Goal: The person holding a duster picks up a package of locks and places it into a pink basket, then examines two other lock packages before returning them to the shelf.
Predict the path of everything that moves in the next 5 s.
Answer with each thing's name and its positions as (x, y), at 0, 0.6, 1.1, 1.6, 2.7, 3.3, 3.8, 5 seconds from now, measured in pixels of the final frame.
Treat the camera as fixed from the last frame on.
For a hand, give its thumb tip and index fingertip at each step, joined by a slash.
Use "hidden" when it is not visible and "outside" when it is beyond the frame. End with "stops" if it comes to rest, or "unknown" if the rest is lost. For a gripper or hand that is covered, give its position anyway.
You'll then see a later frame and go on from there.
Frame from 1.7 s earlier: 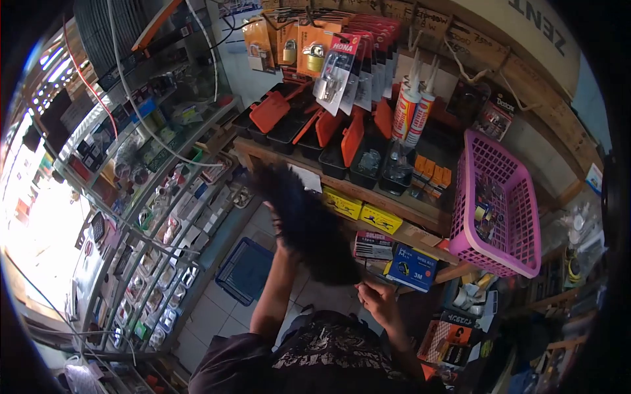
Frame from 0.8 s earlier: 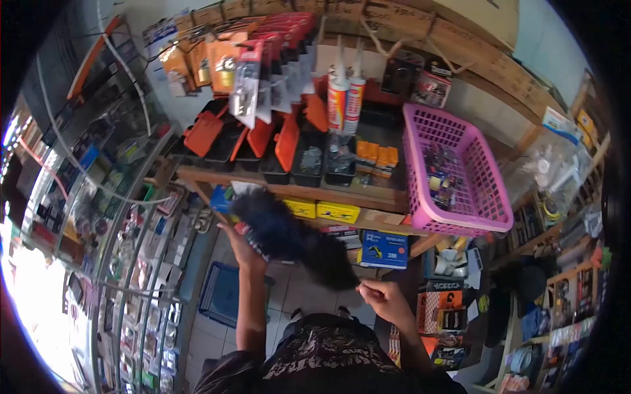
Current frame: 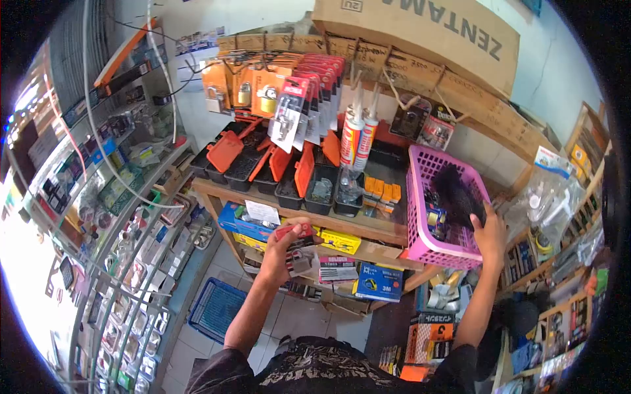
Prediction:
red HONA padlock package: (299, 248) (353, 137) (352, 103) (357, 108) (361, 84) (360, 82) (360, 78) (355, 81)
left hand: (299, 226)/(307, 222) (338, 129)/(314, 84) (357, 127)/(351, 84) (353, 128)/(344, 85) (343, 137)/(346, 93) (386, 133)/(370, 97) (386, 118)/(367, 92) (392, 147)/(378, 107)
right hand: (473, 222)/(481, 208) (353, 161)/(344, 156) (358, 112)/(347, 123) (351, 124)/(342, 128) (360, 90)/(366, 87) (346, 98)/(352, 90) (353, 108)/(361, 97) (359, 129)/(365, 115)

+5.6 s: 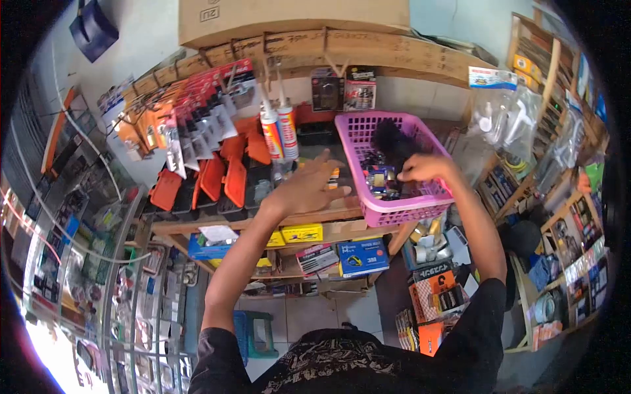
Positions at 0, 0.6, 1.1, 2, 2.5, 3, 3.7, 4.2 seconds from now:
black feather duster: (402, 150) (402, 150) (402, 150) (402, 150) (413, 144) (287, 260) (244, 282) (228, 298)
red HONA padlock package: hidden hidden hidden (378, 208) (253, 232) (254, 299) (202, 321) (196, 332)
left hand: (343, 191)/(333, 161) (371, 187)/(368, 169) (370, 190)/(371, 174) (376, 204)/(387, 211) (230, 222)/(265, 220) (223, 277)/(251, 258) (171, 312)/(193, 298) (164, 328)/(189, 310)
right hand: (400, 178)/(406, 178) (397, 166)/(398, 159) (403, 187)/(412, 178) (414, 166)/(411, 153) (449, 170)/(449, 159) (360, 281)/(379, 281) (301, 289)/(303, 284) (274, 304)/(273, 298)

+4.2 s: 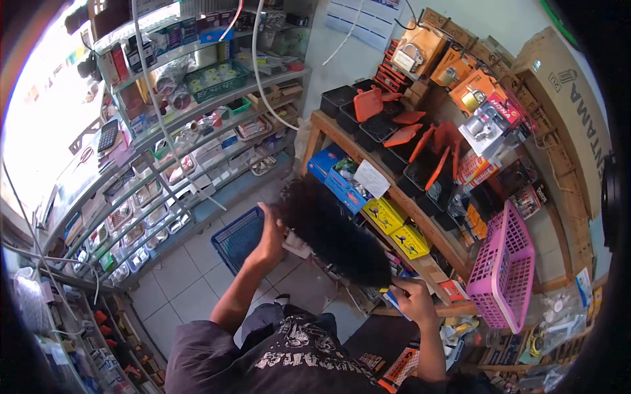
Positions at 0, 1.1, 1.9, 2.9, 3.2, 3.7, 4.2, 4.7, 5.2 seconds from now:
black feather duster: (335, 236) (313, 218) (294, 225) (297, 235) (312, 231) (330, 227) (326, 238) (311, 245) (294, 241)
red HONA padlock package: (297, 243) (294, 232) hidden (317, 213) (307, 266) (310, 253) (298, 241) (285, 241) (287, 234)
left hand: (262, 208)/(313, 219) (276, 211)/(301, 210) (291, 219)/(312, 213) (305, 235)/(323, 234) (305, 245)/(324, 246) (298, 238)/(319, 242) (292, 225)/(301, 218) (274, 212)/(291, 205) (280, 208)/(303, 205)
right hand: (391, 286)/(391, 279) (342, 277)/(341, 278) (322, 286)/(319, 286) (354, 285)/(355, 287) (361, 280)/(362, 282) (374, 281)/(377, 291) (374, 289)/(377, 300) (351, 295)/(354, 299) (323, 290)/(324, 298)

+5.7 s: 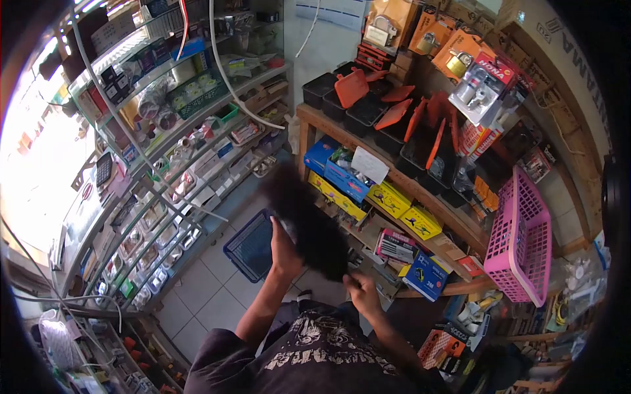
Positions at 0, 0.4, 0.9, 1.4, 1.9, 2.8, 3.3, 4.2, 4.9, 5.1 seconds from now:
black feather duster: (309, 225) (287, 247) (306, 250) (320, 245) (308, 253) (530, 251) (539, 256) stops
red HONA padlock package: (288, 230) (288, 208) (261, 202) (271, 211) (290, 204) (329, 226) (355, 239) (548, 124) (533, 123) (531, 122)
left hand: (274, 216)/(300, 205) (263, 209)/(287, 195) (247, 207)/(265, 188) (258, 208)/(279, 193) (288, 217)/(298, 199) (315, 213)/(333, 208) (356, 224)/(360, 217) (555, 128)/(542, 99) (535, 141)/(520, 92) (535, 148)/(517, 84)
right hand: (345, 277)/(345, 284) (339, 288)/(341, 295) (353, 295)/(359, 303) (359, 293)/(365, 304) (357, 295)/(362, 304) (539, 271)/(546, 266) (523, 241)/(533, 230) (553, 144)/(539, 142) (531, 139)/(522, 143) (521, 139)/(516, 135)

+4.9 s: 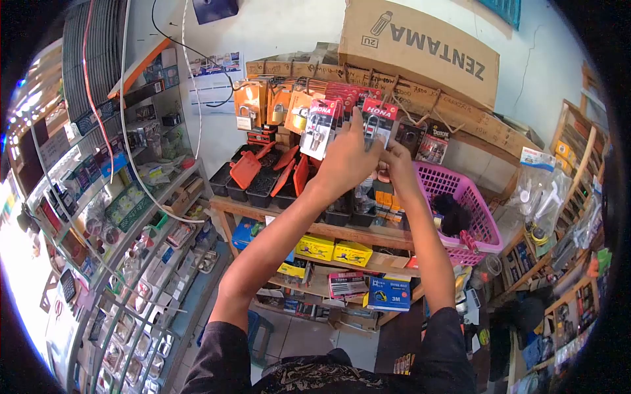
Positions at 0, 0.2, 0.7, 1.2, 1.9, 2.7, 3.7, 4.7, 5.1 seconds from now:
black feather duster: (453, 217) (453, 217) (453, 217) (453, 217) (453, 217) (463, 204) (489, 204) (496, 216) (498, 227)
red HONA padlock package: (378, 125) (378, 126) (380, 128) (378, 123) (371, 108) (367, 113) stops
red HONA padlock package: hidden hidden hidden hidden hidden hidden hidden (445, 205) (455, 184)
left hand: (380, 140)/(355, 110) (384, 144)/(349, 106) (389, 142)/(365, 103) (389, 137)/(368, 104) (387, 144)/(369, 119) (431, 193)/(417, 173) (429, 229)/(444, 218) (440, 205)/(438, 205) (456, 180)/(449, 178)
right hand: (379, 140)/(374, 148) (376, 144)/(372, 143) (387, 143)/(379, 149) (380, 144)/(371, 142) (375, 127)/(375, 116) (453, 221)/(462, 203) (509, 238)/(507, 224) (517, 253)/(517, 245) (515, 269)/(518, 262)

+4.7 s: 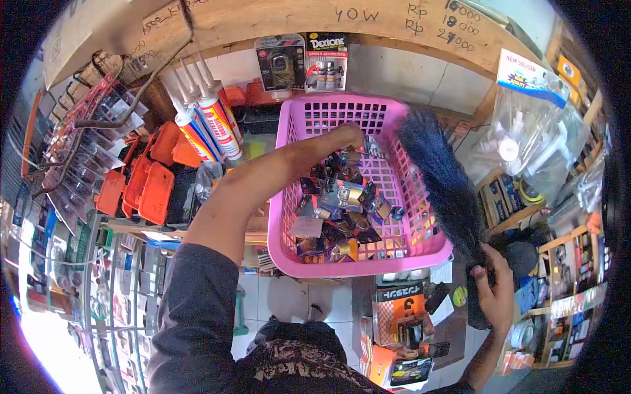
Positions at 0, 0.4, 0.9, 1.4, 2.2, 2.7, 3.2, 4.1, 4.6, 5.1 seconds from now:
black feather duster: (446, 187) (453, 198) (417, 223) (200, 289) (172, 301) (168, 308) (167, 309) (169, 300) (162, 295) (173, 295)
red HONA padlock package: (372, 147) (357, 129) (195, 236) (186, 309) hidden hidden hidden hidden (183, 314) (149, 292)
left hand: (362, 148)/(360, 147) (357, 123)/(345, 120) (177, 206)/(192, 206) (161, 266)/(181, 258) (129, 280)/(141, 270) (135, 283)/(140, 270) (132, 287)/(137, 275) (148, 286)/(169, 276) (145, 287)/(168, 272) (130, 287)/(142, 265)
right hand: (478, 269)/(484, 247) (473, 290)/(485, 268) (419, 343)/(443, 312) (269, 332)/(270, 319) (237, 324)/(238, 320) (223, 337)/(231, 339) (222, 335)/(225, 335) (235, 318)/(232, 311) (225, 317)/(234, 319) (229, 333)/(242, 339)

